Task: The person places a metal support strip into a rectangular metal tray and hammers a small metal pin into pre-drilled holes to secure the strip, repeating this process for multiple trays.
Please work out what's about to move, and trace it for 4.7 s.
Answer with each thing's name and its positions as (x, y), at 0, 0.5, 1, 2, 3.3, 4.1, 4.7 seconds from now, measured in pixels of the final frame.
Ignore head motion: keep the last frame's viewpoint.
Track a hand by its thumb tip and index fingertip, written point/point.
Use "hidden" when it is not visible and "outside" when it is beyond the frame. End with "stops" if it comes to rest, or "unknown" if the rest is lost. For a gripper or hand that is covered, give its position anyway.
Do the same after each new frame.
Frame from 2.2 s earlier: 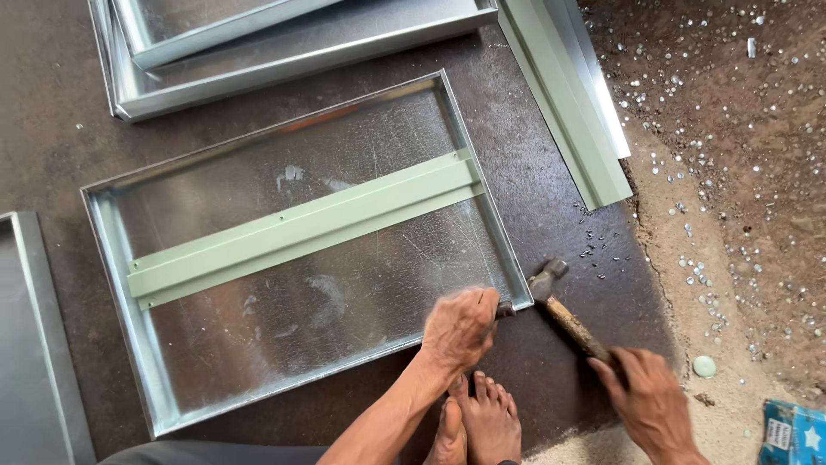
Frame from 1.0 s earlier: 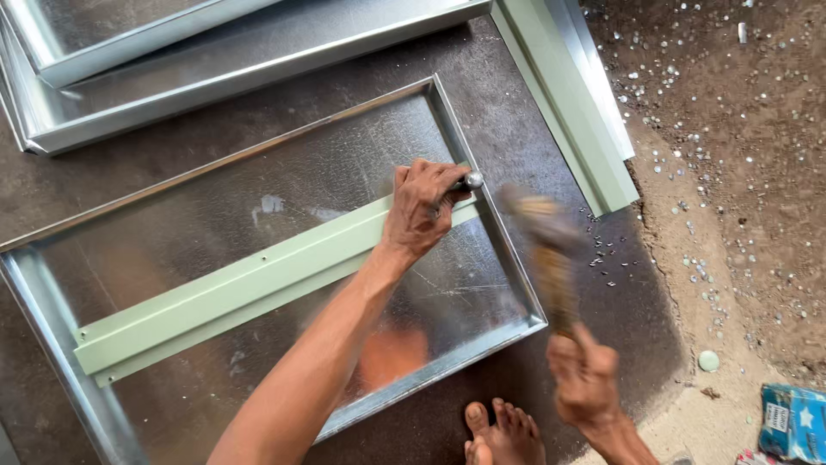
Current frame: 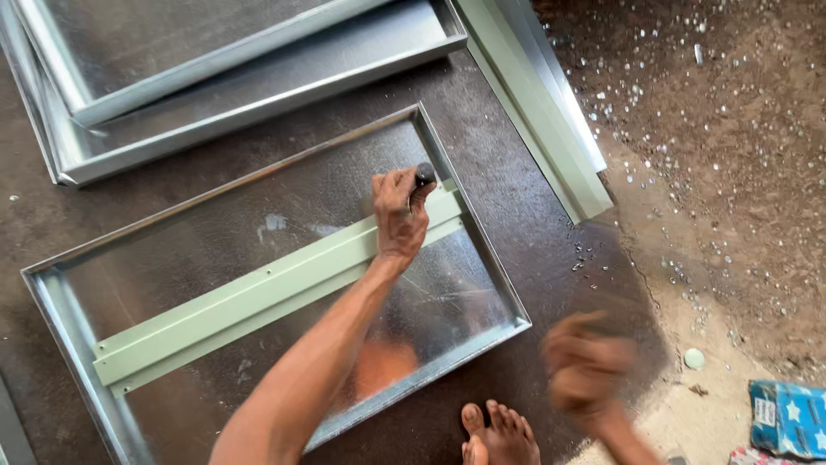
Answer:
wooden-handled hammer: (604, 331) (506, 272) (586, 405) outside (367, 382) (361, 367) (374, 352)
steel punch: (422, 178) (425, 177) (318, 348) (118, 386) (359, 414) (297, 345) (336, 294)
rectangular metal tray: (281, 302) (281, 302) (281, 302) (293, 259) (319, 324) stops
pale green support strip: (281, 287) (281, 287) (281, 287) (257, 243) (298, 308) (306, 303) (306, 303)
left hand: (435, 185)/(426, 170) (431, 182)/(427, 167) (349, 353)/(332, 335) (222, 419)/(161, 399) (384, 441)/(344, 434) (309, 356)/(301, 343) (321, 307)/(333, 282)
right hand: (588, 332)/(558, 346) (551, 352)/(541, 347) (617, 428)/(621, 420) (314, 338)/(311, 314) (449, 414)/(469, 426) (423, 388)/(460, 403) (436, 392)/(468, 414)

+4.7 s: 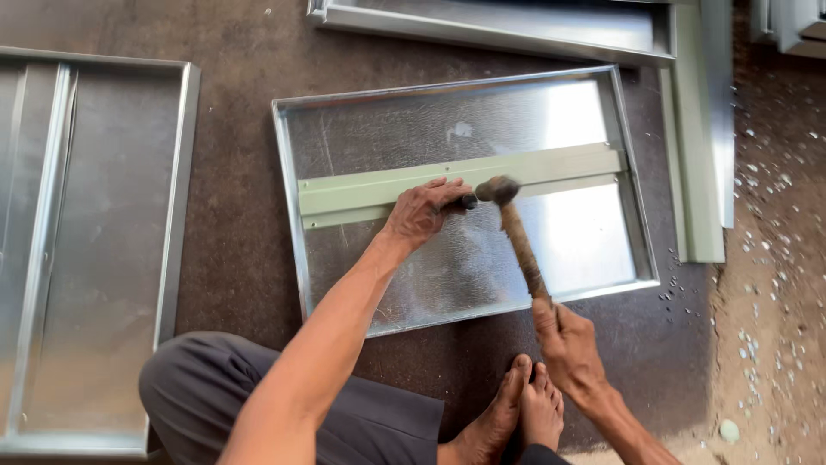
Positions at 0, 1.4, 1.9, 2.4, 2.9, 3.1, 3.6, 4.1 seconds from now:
wooden-handled hammer: (518, 239) (543, 341) (549, 328) stops
steel punch: (462, 201) (429, 149) (471, 323) stops
rectangular metal tray: (465, 199) (465, 199) (460, 214) (94, 311) outside outside outside outside
pale green support strip: (462, 185) (462, 185) (450, 191) outside outside outside outside outside
metal tray with silver strip: (58, 245) (58, 245) (58, 245) (58, 245) (58, 245) (39, 243) outside outside
left hand: (446, 205)/(472, 188) (431, 149)/(426, 152) (456, 338)/(446, 326) outside outside (72, 255)/(49, 274) outside outside
right hand: (539, 301)/(547, 336) (477, 350)/(501, 338) (520, 373)/(557, 341) (504, 74)/(540, 9) (285, 297)/(285, 294) (348, 302)/(351, 295) (76, 75)/(66, 40) outside

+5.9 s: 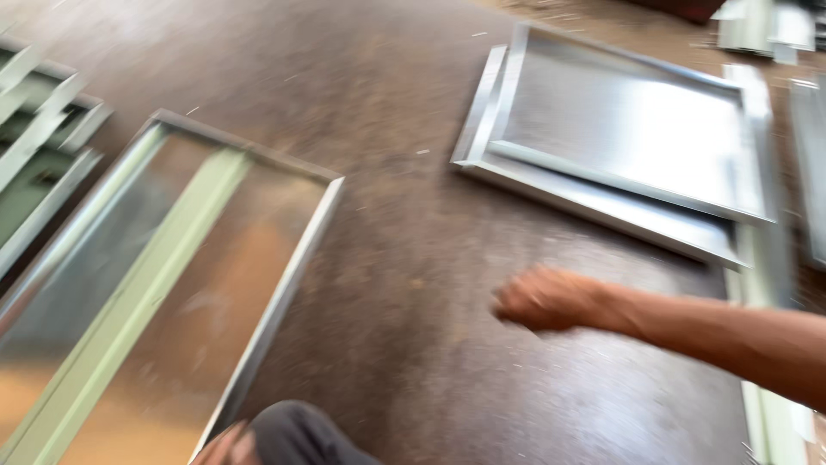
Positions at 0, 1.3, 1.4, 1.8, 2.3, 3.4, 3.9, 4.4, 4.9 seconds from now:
rectangular metal tray: (148, 316) (220, 293) stops
pale green support strip: (126, 310) hidden hidden (281, 270) (281, 270) (281, 270) (281, 270) hidden hidden
rectangular metal tray: (626, 123) (572, 331) (543, 347) (552, 347) (574, 359) stops
pale green support strip: (768, 342) (770, 319) (773, 321) (783, 410) (506, 333) (488, 349) (504, 355) (504, 367) (484, 362)
metal tray with silver strip: (157, 323) (403, 282) (403, 282) hidden hidden hidden hidden hidden hidden
left hand: (296, 417)/(286, 406) (590, 449)/(585, 435) outside/(549, 455) outside/(541, 464) (439, 327)/(445, 283) (406, 322)/(415, 287) (405, 325)/(415, 294) (396, 337)/(399, 304) (391, 339)/(390, 305)
right hand: (519, 321)/(515, 316) outside outside outside (682, 399)/(696, 370) outside outside (685, 449)/(687, 425) (743, 460)/(748, 447)

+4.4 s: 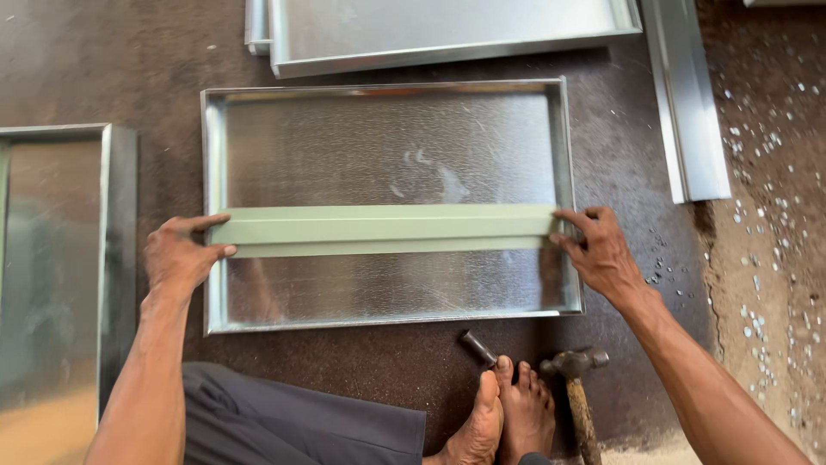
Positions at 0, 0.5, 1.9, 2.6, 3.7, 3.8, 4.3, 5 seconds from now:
wooden-handled hammer: (578, 403) (578, 403) (578, 403) (573, 432) outside outside outside (593, 283)
steel punch: (479, 347) (479, 347) (479, 347) (482, 370) (547, 205) (552, 207) (554, 204) (548, 190)
left hand: (234, 255)/(224, 220) (235, 258)/(220, 224) (243, 271)/(229, 235) (473, 378)/(486, 361) (549, 198)/(552, 189) (554, 206)/(559, 196) (552, 204)/(561, 194) (548, 192)/(556, 184)
right hand: (554, 241)/(557, 217) (613, 228)/(619, 213) (579, 224)/(585, 225) outside (717, 331)/(693, 346) (706, 341)/(695, 360) (500, 388)/(509, 379) (495, 401)/(498, 373)

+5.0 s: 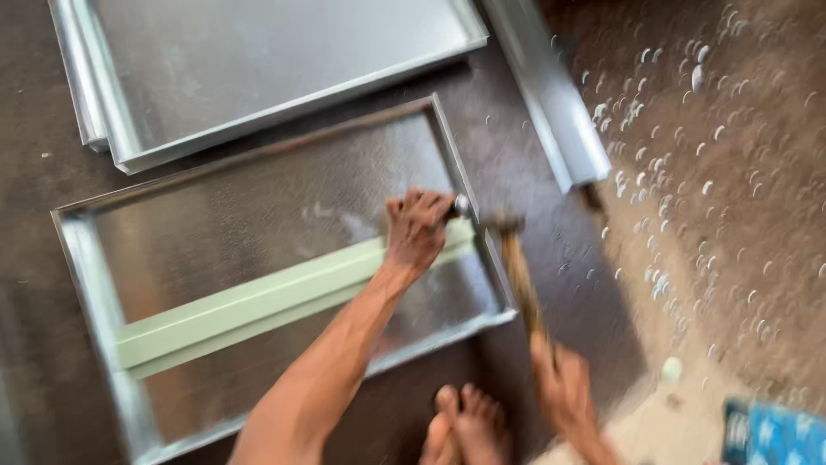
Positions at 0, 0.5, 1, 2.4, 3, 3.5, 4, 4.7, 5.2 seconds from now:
wooden-handled hammer: (521, 282) (563, 418) (563, 418) (563, 418) (597, 330) (777, 453) (747, 412) (568, 410) (568, 410)
steel punch: (456, 207) (185, 290) (105, 363) (86, 335) (489, 217) (498, 245) (464, 210) (336, 363) (337, 378)
rectangular metal tray: (287, 278) (287, 278) (287, 278) (287, 278) (287, 278) (287, 278) (287, 278) (313, 263) (315, 301)
pale green support strip: (294, 294) (294, 294) (311, 292) (325, 293) (325, 293) (325, 293) (325, 293) (326, 279) (317, 308)
left hand: (451, 213)/(457, 203) (219, 281)/(203, 273) (140, 375)/(121, 333) (140, 323)/(140, 304) (493, 229)/(495, 209) (495, 253)/(501, 238) (478, 221)/(471, 204) (369, 378)/(340, 351) (362, 396)/(335, 379)
right hand: (458, 423)/(455, 393) (529, 342)/(537, 329) (552, 243)/(554, 235) (559, 370)/(576, 347) (581, 402)/(578, 397) (434, 431)/(444, 404) (439, 441)/(445, 409) (508, 359)/(514, 342) (575, 287)/(578, 280)

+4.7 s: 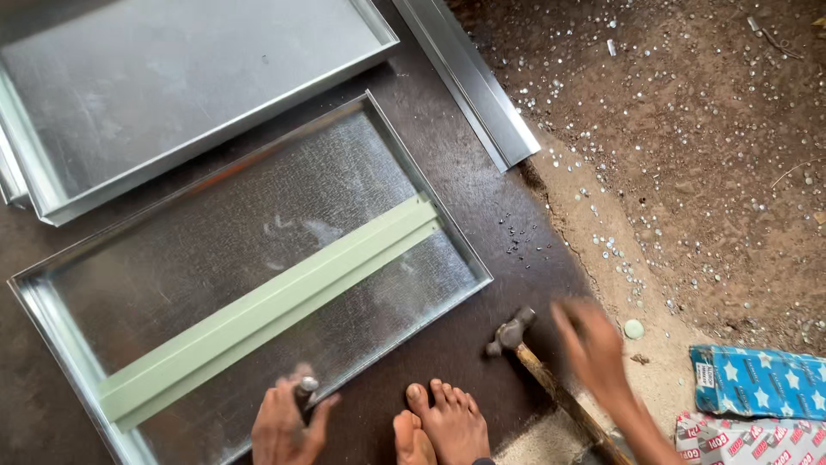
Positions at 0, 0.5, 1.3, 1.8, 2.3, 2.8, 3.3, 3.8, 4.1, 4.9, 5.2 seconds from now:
wooden-handled hammer: (542, 377) (542, 377) (558, 374) (578, 339) (445, 319) (588, 357) (456, 331) (417, 311) (517, 365) outside hidden
steel punch: (305, 393) (302, 413) (338, 389) (353, 377) (325, 279) (356, 294) (275, 266) (268, 261) (331, 308) hidden outside
rectangular metal tray: (256, 297) (264, 328) (269, 328) (261, 323) (261, 323) (261, 323) (261, 323) (261, 323) (261, 323) (251, 103) (214, 390)
pale green support strip: (274, 310) (263, 341) (285, 342) (286, 331) (286, 331) (286, 331) (286, 331) (286, 331) (286, 331) (210, 391) (145, 442)
left hand: (341, 399)/(306, 379) (333, 419)/(302, 409) (370, 402)/(337, 397) (371, 381)/(344, 381) (336, 289)/(324, 275) (353, 302)/(360, 289) (285, 266)/(278, 264) (283, 267)/(277, 267) (341, 310)/(332, 310) unknown
right hand: (474, 345)/(477, 327) (518, 262)/(520, 255) (546, 431)/(564, 394) (605, 412)/(613, 394) (457, 387)/(465, 393) (523, 415)/(503, 397) (473, 369)/(462, 366) (448, 369)/(458, 373) (433, 421)/(436, 383) (505, 364)/(499, 323) outside

